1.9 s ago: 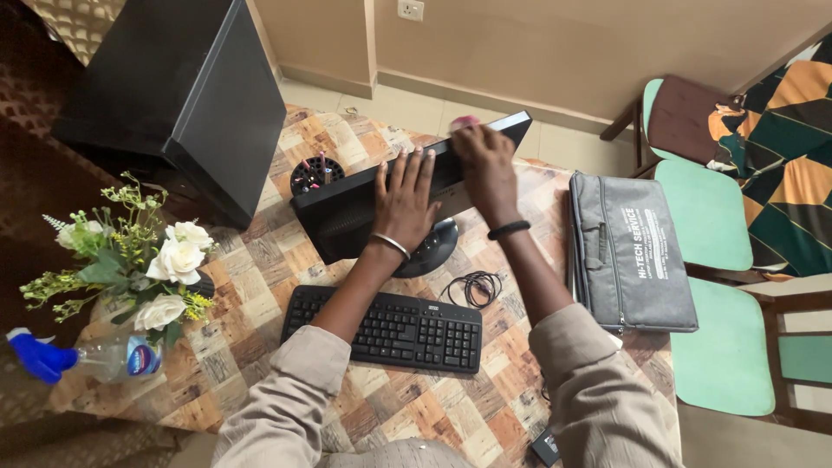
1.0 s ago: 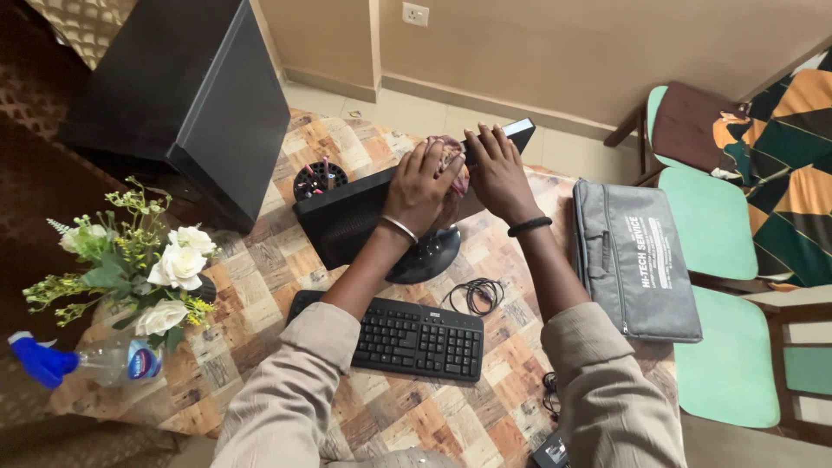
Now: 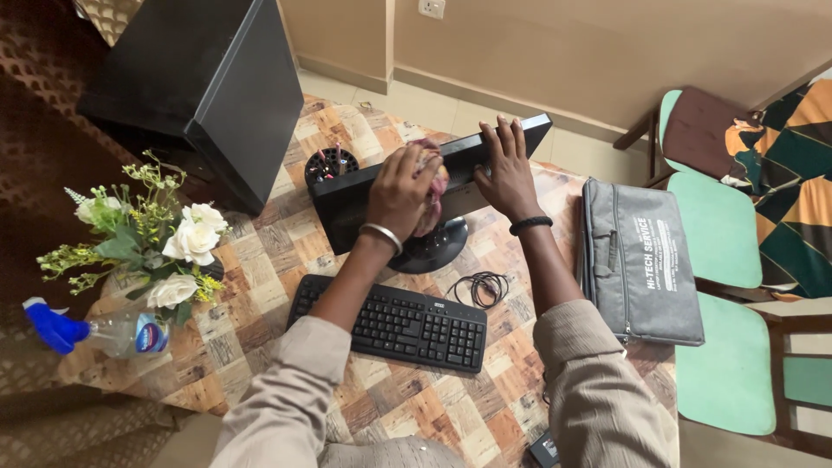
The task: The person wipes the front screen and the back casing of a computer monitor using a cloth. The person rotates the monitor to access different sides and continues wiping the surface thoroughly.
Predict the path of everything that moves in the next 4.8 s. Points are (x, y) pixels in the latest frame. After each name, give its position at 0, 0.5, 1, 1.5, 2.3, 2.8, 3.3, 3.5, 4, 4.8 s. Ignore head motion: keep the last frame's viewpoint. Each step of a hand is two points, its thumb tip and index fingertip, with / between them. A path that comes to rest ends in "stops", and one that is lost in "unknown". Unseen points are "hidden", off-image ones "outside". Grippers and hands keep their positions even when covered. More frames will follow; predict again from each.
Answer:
pink patterned cloth: (430, 182) (413, 187) (431, 177) (373, 187) (345, 205) (328, 211) (366, 192) (389, 184) (422, 171) (398, 182)
left hand: (423, 180)/(437, 156) (417, 181)/(420, 162) (426, 178)/(434, 158) (377, 199)/(380, 171) (353, 213)/(350, 188) (334, 229)/(326, 199) (373, 217)/(378, 203) (395, 209)/(402, 197) (419, 205)/(424, 168) (366, 193)/(390, 160)
right hand: (479, 170)/(484, 124) (480, 168)/(484, 123) (449, 179)/(455, 132) (451, 180)/(452, 133) (452, 183)/(456, 137) (450, 182)/(455, 137) (449, 183)/(456, 136) (450, 182)/(456, 137) (418, 213)/(431, 182) (390, 221)/(389, 193)

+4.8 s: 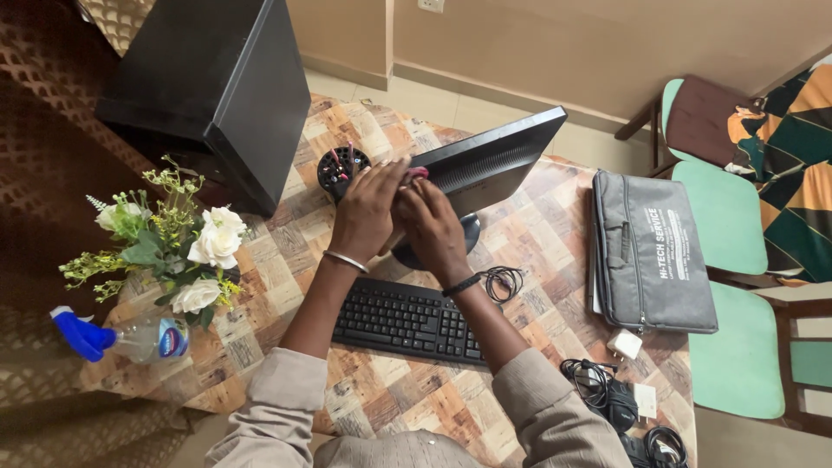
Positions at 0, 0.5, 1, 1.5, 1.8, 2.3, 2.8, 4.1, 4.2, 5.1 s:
pink patterned cloth: (415, 177) (420, 173) (466, 159) (449, 185) (444, 185) (434, 178) (424, 173) (459, 220) (459, 214) (458, 161)
left hand: (383, 188)/(407, 155) (382, 194)/(400, 158) (384, 194)/(401, 161) (387, 195)/(401, 162) (388, 198)/(402, 163) (397, 199)/(410, 166) (403, 208)/(404, 161) (400, 204)/(407, 163) (400, 203)/(407, 164) (408, 202)/(411, 159)
right hand: (407, 216)/(406, 188) (407, 213)/(406, 184) (453, 188)/(458, 167) (458, 198)/(454, 170) (457, 180)/(462, 158) (424, 193)/(438, 167) (420, 201)/(418, 180) (445, 176)/(445, 155) (470, 160)/(472, 145) (442, 193)/(442, 170)

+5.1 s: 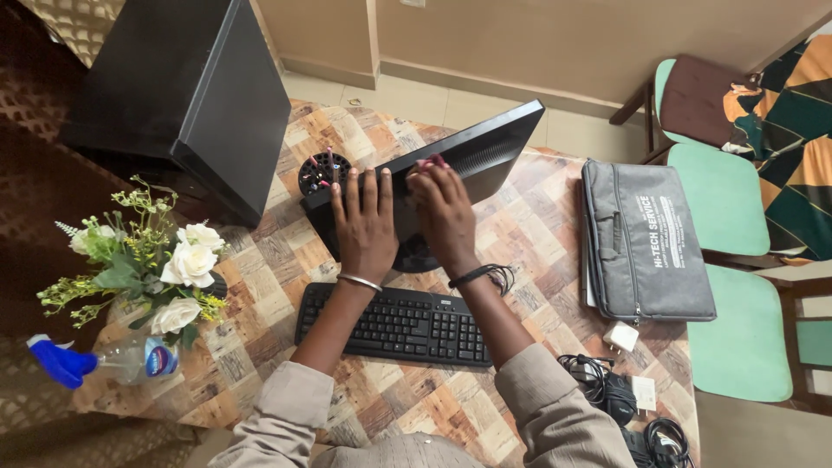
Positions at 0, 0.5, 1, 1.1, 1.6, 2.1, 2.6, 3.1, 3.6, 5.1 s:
pink patterned cloth: (432, 165) (473, 146) (468, 148) (484, 142) (471, 148) (457, 154) (491, 139) (522, 139) (521, 133) (468, 153)
left hand: (385, 209)/(383, 166) (407, 195)/(416, 151) (417, 182)/(424, 140) (414, 186)/(427, 143) (410, 186)/(427, 143) (410, 186)/(427, 142) (410, 187)/(427, 143) (411, 185)/(427, 142) (414, 185)/(428, 143) (414, 169)/(429, 142)
right hand: (419, 198)/(416, 175) (465, 175)/(460, 156) (463, 181)/(455, 162) (482, 165)/(473, 153) (472, 176)/(468, 147) (459, 185)/(455, 160) (481, 157)/(482, 136) (518, 148)/(528, 126) (516, 134)/(525, 120) (463, 182)/(458, 164)

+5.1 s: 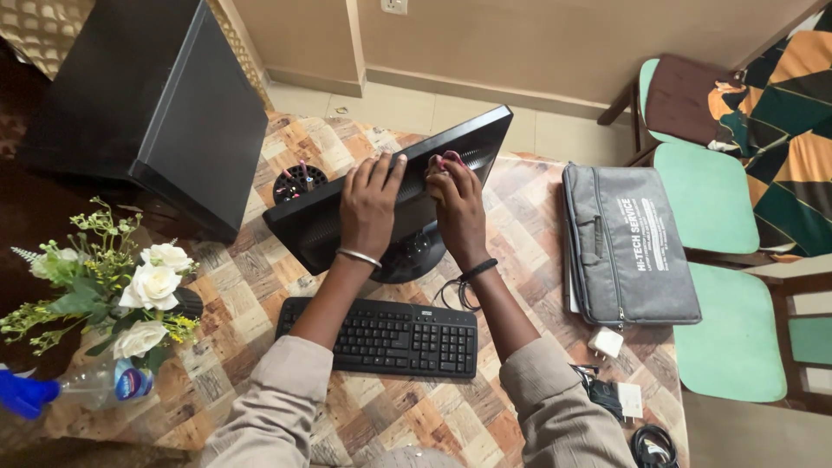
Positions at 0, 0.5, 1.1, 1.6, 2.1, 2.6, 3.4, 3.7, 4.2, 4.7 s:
black computer monitor: (390, 192) (388, 186) (384, 168) (376, 163) (380, 163) (375, 160) (375, 152) stops
pink patterned cloth: (442, 165) (452, 182) (415, 185) (367, 193) (423, 175) (428, 155) (430, 151) (441, 142) (453, 132) (452, 132)
left hand: (387, 184)/(402, 156) (377, 166)/(402, 140) (380, 137)/(396, 120) (372, 128)/(387, 110) (374, 130)/(390, 111) (368, 127)/(385, 108) (387, 158)/(381, 99) (384, 155)/(395, 123) stops
right hand: (438, 194)/(432, 177) (449, 206)/(448, 182) (413, 205)/(412, 181) (374, 214)/(356, 193) (402, 189)/(401, 161) (431, 167)/(431, 142) (428, 170)/(428, 142) (445, 156)/(441, 131) (458, 145)/(452, 119) (462, 148)/(451, 120)

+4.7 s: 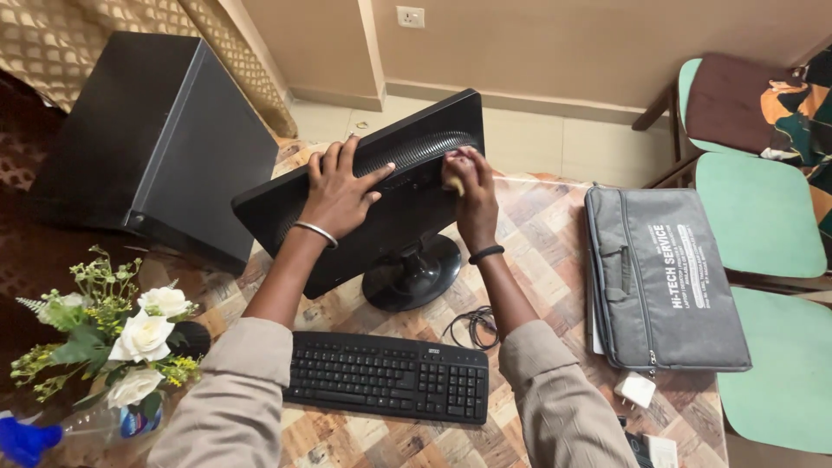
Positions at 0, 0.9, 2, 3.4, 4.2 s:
black computer monitor: (370, 191) (370, 191) (378, 193) (373, 199) (385, 219)
pink patterned cloth: (455, 172) (482, 155) (489, 165) (447, 185) (449, 231)
left hand: (377, 196)/(390, 170) (379, 197)/(392, 171) (428, 208)/(438, 157) (410, 192)/(429, 163) (439, 254)/(453, 214)
right hand: (467, 187)/(452, 160) (480, 169)/(491, 145) (487, 178)/(491, 152) (451, 209)/(446, 181) (438, 245)/(457, 221)

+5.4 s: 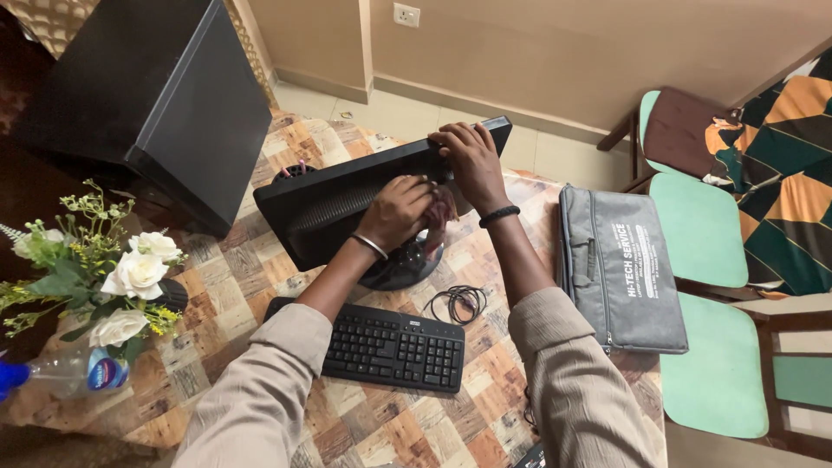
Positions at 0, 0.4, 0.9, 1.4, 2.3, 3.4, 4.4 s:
black computer monitor: (382, 195) (383, 184) (380, 172) (387, 169) (389, 170) stops
pink patterned cloth: (438, 208) (435, 201) (435, 185) (426, 188) (363, 194) (421, 176) (357, 190)
left hand: (432, 213)/(430, 194) (429, 206)/(436, 191) (430, 190)/(426, 155) (421, 194)/(423, 167) (357, 193)/(352, 174) (420, 171)/(406, 147) (351, 180)/(333, 160)
right hand: (442, 151)/(434, 136) (441, 137)/(432, 123) (440, 124)/(429, 109) (439, 127)/(432, 110) (436, 129)/(430, 114) (437, 136)/(432, 120) (439, 137)/(435, 122)

